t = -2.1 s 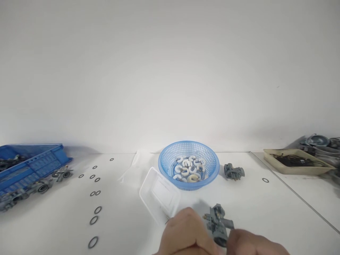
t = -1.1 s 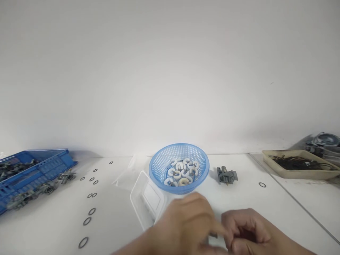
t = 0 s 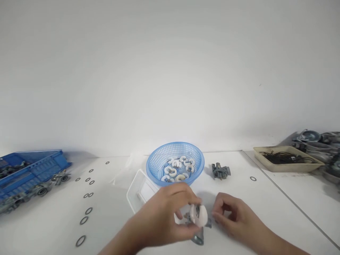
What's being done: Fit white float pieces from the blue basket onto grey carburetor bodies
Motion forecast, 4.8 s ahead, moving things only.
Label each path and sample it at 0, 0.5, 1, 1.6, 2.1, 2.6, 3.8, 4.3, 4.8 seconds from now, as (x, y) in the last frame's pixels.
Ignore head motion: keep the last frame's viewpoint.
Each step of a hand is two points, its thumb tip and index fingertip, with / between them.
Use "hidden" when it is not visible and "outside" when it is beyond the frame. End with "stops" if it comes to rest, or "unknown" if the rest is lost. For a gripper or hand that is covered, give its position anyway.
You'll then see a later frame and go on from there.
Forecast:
grey carburetor body: (198, 232) (198, 232) (198, 232) (200, 226) (196, 217) hidden outside outside (196, 235)
white horseshoe-shaped float: (199, 215) (202, 228) (206, 228) (212, 208) (212, 207) (211, 208) (208, 208) (211, 206) (210, 235)
left hand: (199, 228)/(203, 203) (207, 233)/(197, 212) (211, 236)/(202, 213) (195, 247)/(198, 220) (191, 229)/(188, 217) unknown
right hand: (210, 212)/(217, 218) (211, 231)/(211, 234) (211, 224)/(215, 232) (213, 202)/(220, 214) (214, 201)/(220, 213) (213, 204)/(217, 212) (208, 204)/(212, 213) (213, 206)/(216, 211) (211, 231)/(217, 237)

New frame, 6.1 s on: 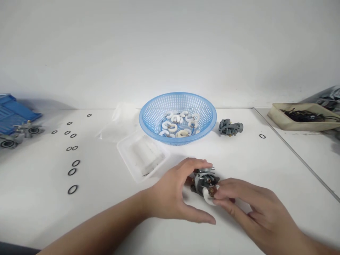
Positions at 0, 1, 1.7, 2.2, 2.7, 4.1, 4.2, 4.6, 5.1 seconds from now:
grey carburetor body: (204, 182) (204, 180) (204, 182) (207, 183) (209, 187) (212, 186) stops
white horseshoe-shaped float: (210, 196) (208, 196) (207, 195) (208, 197) (206, 202) (209, 201) stops
thin metal hinge pin: hidden hidden (218, 183) (220, 180) (219, 190) (220, 193) (221, 194) (220, 194) (220, 191)
left hand: (212, 226)/(212, 166) (221, 219)/(218, 184) (216, 214)/(212, 183) (214, 215)/(214, 188) (210, 222)/(213, 192) (215, 224)/(219, 190) (215, 223)/(218, 191) (215, 225)/(218, 192) (217, 218)/(215, 187)
right hand: (219, 197)/(217, 201) (214, 197)/(216, 206) (221, 185)/(226, 192) (223, 182)/(225, 186) (224, 190)/(227, 196) (230, 194)/(230, 202) (231, 194)/(230, 202) (231, 195)/(231, 204) (230, 193)/(234, 203)

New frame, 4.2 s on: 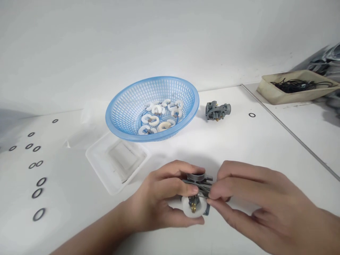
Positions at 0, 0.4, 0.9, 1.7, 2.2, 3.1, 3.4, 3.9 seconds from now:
grey carburetor body: (197, 187) (198, 188) (197, 185) (186, 202) stops
white horseshoe-shaped float: (194, 207) (195, 208) (196, 206) (185, 224) stops
thin metal hinge pin: (206, 197) (206, 197) (206, 193) (192, 212) stops
left hand: (203, 229)/(201, 196) (202, 230)/(202, 197) (205, 223)/(200, 190) (187, 234)/(189, 210) (190, 233)/(185, 215) (194, 237)/(185, 211) (192, 233)/(184, 211) (194, 233)/(185, 210)
right hand: (217, 197)/(216, 206) (217, 197)/(218, 209) (216, 195)/(221, 206) (199, 212)/(200, 222) (201, 209)/(202, 221) (201, 213)/(199, 223) (199, 212)/(199, 221) (200, 213)/(197, 224)

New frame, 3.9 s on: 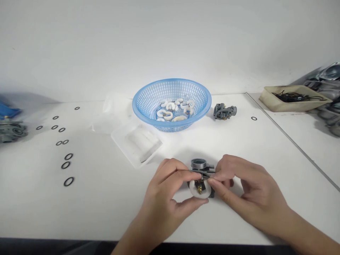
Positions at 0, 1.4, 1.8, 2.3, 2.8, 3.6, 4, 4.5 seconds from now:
left hand: (205, 197)/(200, 178) (204, 197)/(200, 179) (203, 197)/(199, 179) (199, 193)/(199, 176) (203, 194)/(199, 178) (205, 194)/(196, 178) stops

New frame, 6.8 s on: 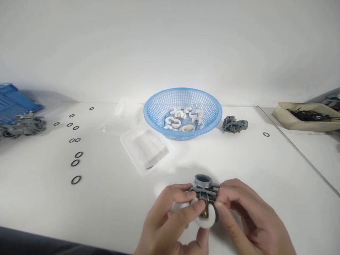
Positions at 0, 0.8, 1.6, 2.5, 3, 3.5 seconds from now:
white horseshoe-shaped float: (205, 216) (205, 218) (207, 218) (213, 220) (211, 217) (210, 216)
left hand: (195, 219)/(202, 208) (192, 216)/(203, 207) (194, 217)/(205, 206) (205, 214)/(213, 209) (204, 209)/(209, 205) (204, 210)/(209, 208)
right hand: (220, 200)/(220, 214) (220, 199)/(226, 217) (221, 200)/(225, 216) (220, 201)/(220, 215) (219, 200)/(219, 213) (219, 199)/(218, 212)

